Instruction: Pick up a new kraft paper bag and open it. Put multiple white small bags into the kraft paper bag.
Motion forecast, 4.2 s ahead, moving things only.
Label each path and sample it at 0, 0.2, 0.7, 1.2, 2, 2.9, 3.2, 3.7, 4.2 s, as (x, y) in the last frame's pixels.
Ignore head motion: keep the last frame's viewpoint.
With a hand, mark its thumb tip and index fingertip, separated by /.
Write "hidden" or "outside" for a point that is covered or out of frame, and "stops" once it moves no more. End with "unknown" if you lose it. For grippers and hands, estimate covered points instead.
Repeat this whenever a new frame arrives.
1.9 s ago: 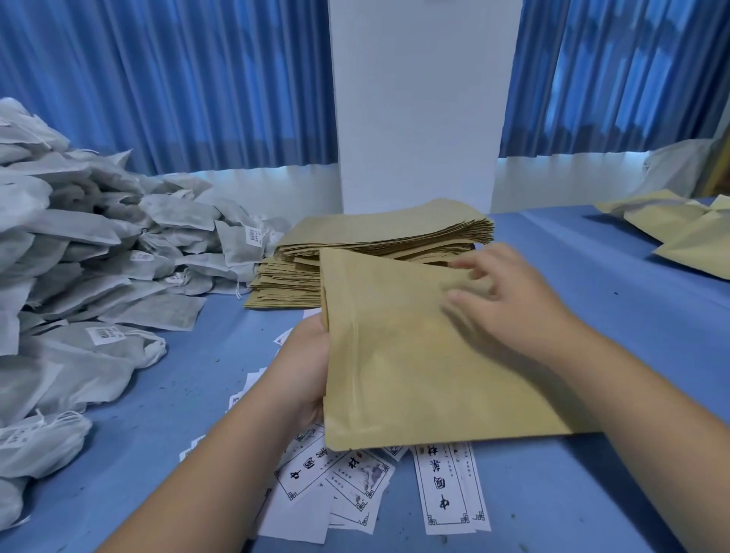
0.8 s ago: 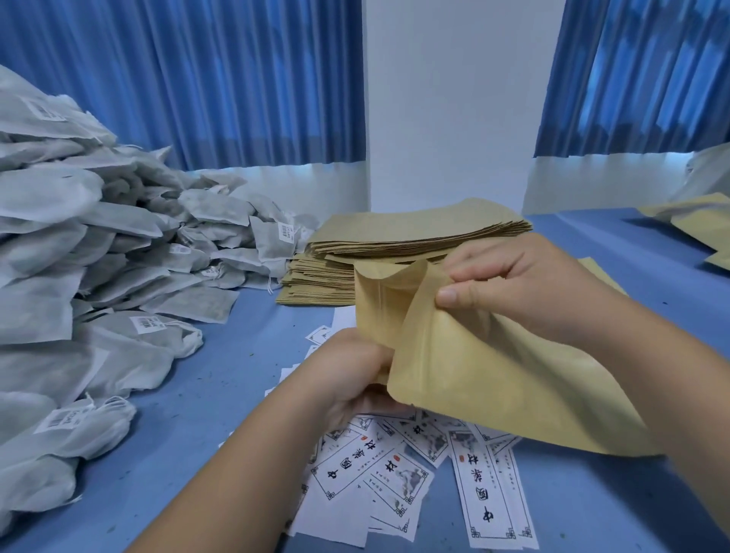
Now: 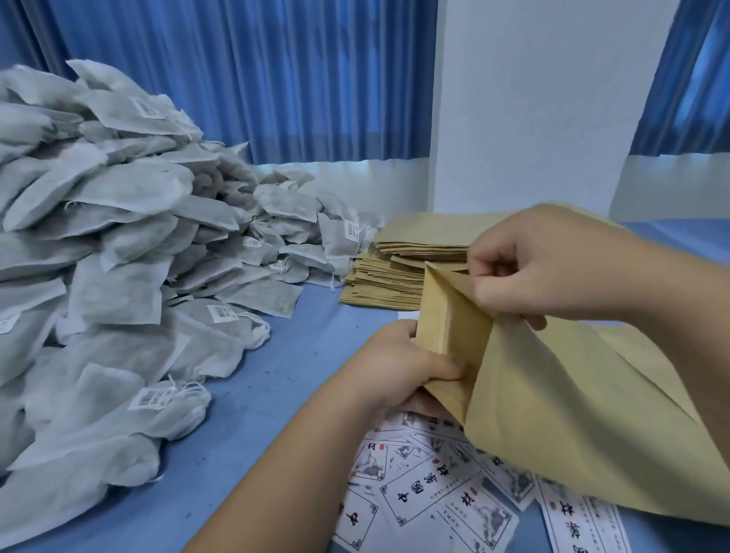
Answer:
kraft paper bag: (570, 399) (566, 392) (570, 405) (586, 405) (626, 407) (583, 408) (611, 378) (600, 386) (594, 388)
small white sachet: (217, 335) (217, 335) (217, 335) (231, 343) (442, 334) (464, 384) (457, 383) (460, 366) (461, 387)
left hand: (461, 374)/(456, 351) (454, 368)/(438, 344) (449, 315)/(427, 281) (230, 338)/(251, 324) (456, 306)/(463, 285) (456, 360)/(437, 367) (479, 377)/(446, 321) (460, 348)/(443, 331) (459, 409)/(475, 374)
right hand: (486, 295)/(489, 303) (483, 280)/(496, 288) (448, 288)/(481, 301) (445, 291)/(473, 303) (473, 300)/(461, 297) (469, 323)/(455, 314) (483, 314)/(470, 307) (459, 322)/(453, 317) (472, 317)/(469, 313)

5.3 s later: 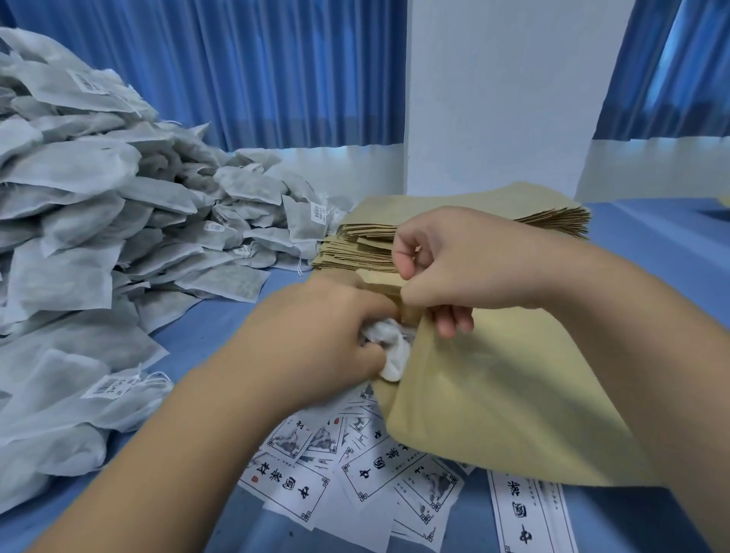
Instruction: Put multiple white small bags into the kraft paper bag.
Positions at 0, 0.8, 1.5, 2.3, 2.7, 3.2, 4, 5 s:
kraft paper bag: (525, 382) (519, 391) (535, 384) (581, 391) (601, 364) (594, 394) (630, 406) outside
small white sachet: (382, 356) (370, 386) (366, 418) (365, 423) (342, 449) (385, 393) (398, 420) (537, 405)
left hand: (378, 337)/(401, 318) (381, 370)/(400, 360) (378, 381)/(424, 369) (391, 384)/(412, 377) (403, 392)/(415, 373) (417, 359)/(444, 347) (437, 375)/(421, 379) (514, 348)/(498, 359)
right hand: (417, 294)/(409, 282) (490, 277)/(502, 287) (533, 296)/(530, 299) (440, 363)/(425, 351) (450, 332)/(440, 329) (449, 318)/(431, 326) (425, 337)/(455, 345) (546, 361)/(532, 322)

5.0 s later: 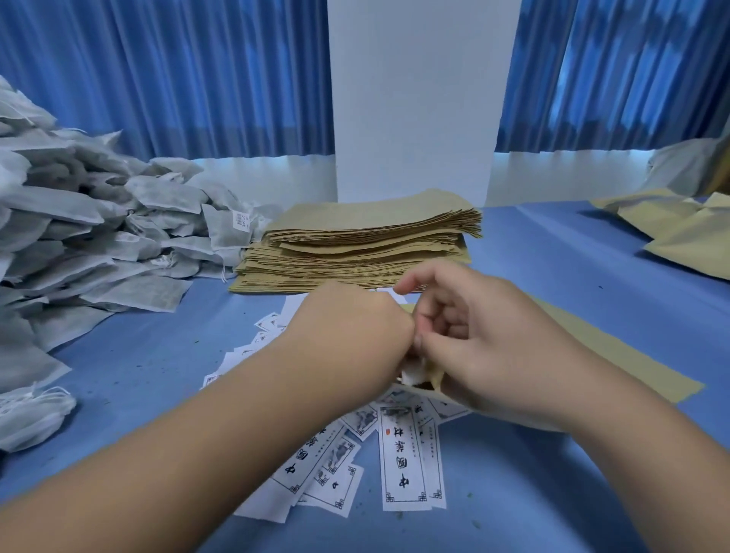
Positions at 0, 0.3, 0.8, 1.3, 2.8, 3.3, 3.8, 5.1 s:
kraft paper bag: (553, 359) (561, 344) (573, 341) (563, 340) (278, 268) (262, 264) (259, 267) hidden
small white sachet: (413, 372) (429, 342) (426, 358) (432, 324) (291, 308) (296, 280) hidden hidden
small white sachet: (25, 422) (25, 422) (25, 422) (25, 422) (25, 422) (25, 422) (25, 422) outside
left hand: (397, 328)/(378, 336) (440, 339)/(429, 312) (444, 354)/(442, 351) (442, 354)/(455, 291) (277, 323)/(270, 279) (254, 284)/(265, 280) (239, 283)/(257, 246) unknown
right hand: (413, 333)/(392, 300) (445, 296)/(447, 269) (438, 305)/(441, 288) (453, 294)/(467, 283) (337, 269)/(323, 280) (284, 342)/(248, 303) (283, 329)/(252, 310) outside

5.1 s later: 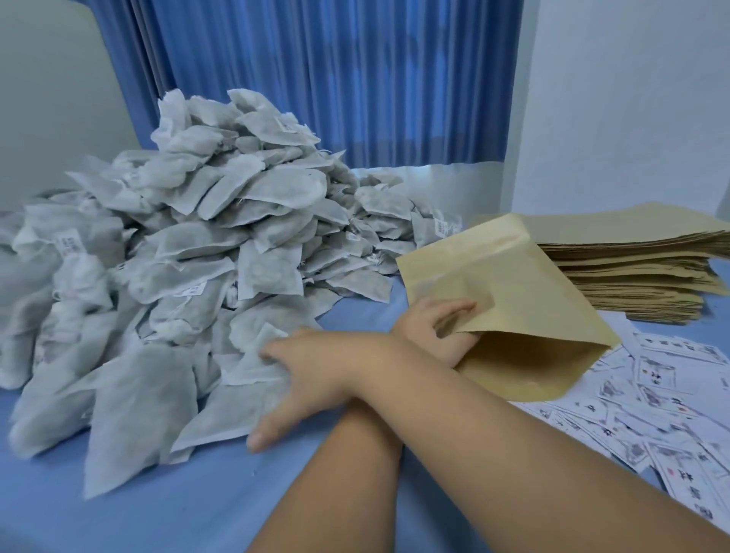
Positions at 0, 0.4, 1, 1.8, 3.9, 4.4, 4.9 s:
kraft paper bag: hidden (508, 301) (512, 255) (509, 279) (509, 286) (513, 288) (482, 261)
small white sachet: (240, 405) (317, 374) (522, 291) (540, 332) (530, 314) (533, 315) hidden
small white sachet: (274, 319) (274, 319) (274, 319) (274, 319) hidden hidden (533, 306)

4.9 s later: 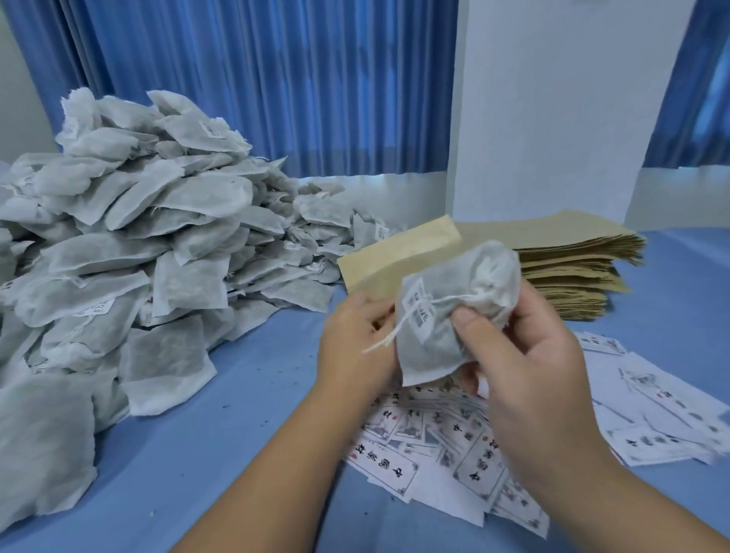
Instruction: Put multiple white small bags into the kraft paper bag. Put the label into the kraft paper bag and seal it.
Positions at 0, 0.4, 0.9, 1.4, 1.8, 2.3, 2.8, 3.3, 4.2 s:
kraft paper bag: (405, 268) (430, 276) (441, 275) (437, 294) (443, 298) (452, 302) (444, 303) (454, 299) (450, 337)
small white sachet: (456, 310) (471, 319) (447, 296) (443, 297) (439, 298) (447, 301) (457, 299) (467, 298) hidden
white printed paper label: (485, 461) (485, 461) (485, 461) (485, 461) (485, 461) (477, 468) (451, 333) hidden hidden
left hand: (398, 314)/(415, 322) (405, 305)/(431, 295) (409, 302)/(432, 295) (404, 296)/(418, 306) (395, 294)/(400, 320) (403, 301)/(427, 318) (417, 306)/(444, 307) (421, 308)/(446, 304) (414, 392)/(457, 378)
right hand: (452, 312)/(443, 287) (475, 344)/(466, 326) (431, 329)/(421, 321) (441, 327)/(400, 327) (549, 411)/(524, 432) (485, 471)/(467, 469) (503, 363)/(496, 365) (436, 361)/(414, 341) (522, 409)/(475, 379)

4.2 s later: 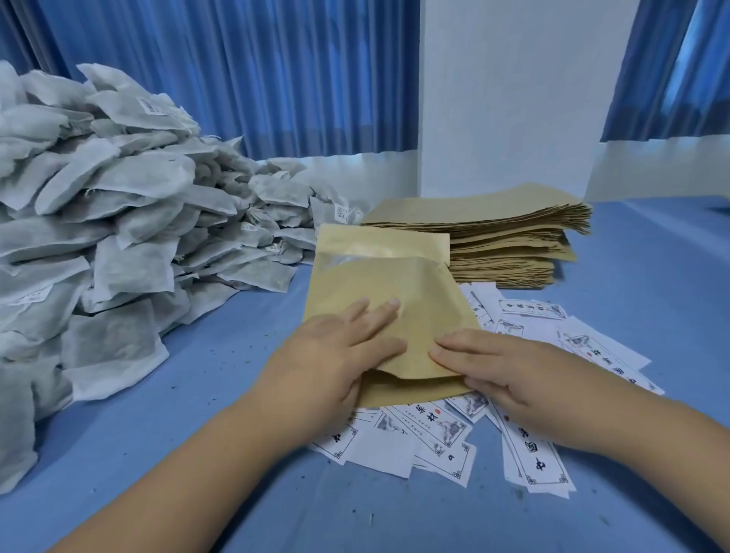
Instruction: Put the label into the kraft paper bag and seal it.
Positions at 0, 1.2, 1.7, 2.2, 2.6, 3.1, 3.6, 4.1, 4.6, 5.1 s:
kraft paper bag: (388, 308) (387, 303) (397, 289) (405, 299) (406, 300) (411, 303) (416, 304) (415, 306) (406, 305) (422, 280)
left hand: (350, 361)/(397, 346) (397, 395)/(407, 358) (322, 342)/(331, 328) (322, 335)/(326, 335) (310, 347)/(318, 340) (352, 366)/(354, 362) (377, 375)/(371, 371) (387, 358)/(378, 371) (398, 343)/(385, 350) (400, 347)/(403, 336)
right hand: (455, 372)/(411, 346) (502, 404)/(466, 393) (503, 325)/(487, 316) (499, 344)/(494, 336) (502, 339)/(499, 334) (493, 352)/(483, 349) (478, 357)/(464, 362) (441, 357)/(450, 368) (482, 291)/(472, 299) (468, 360)/(452, 291)

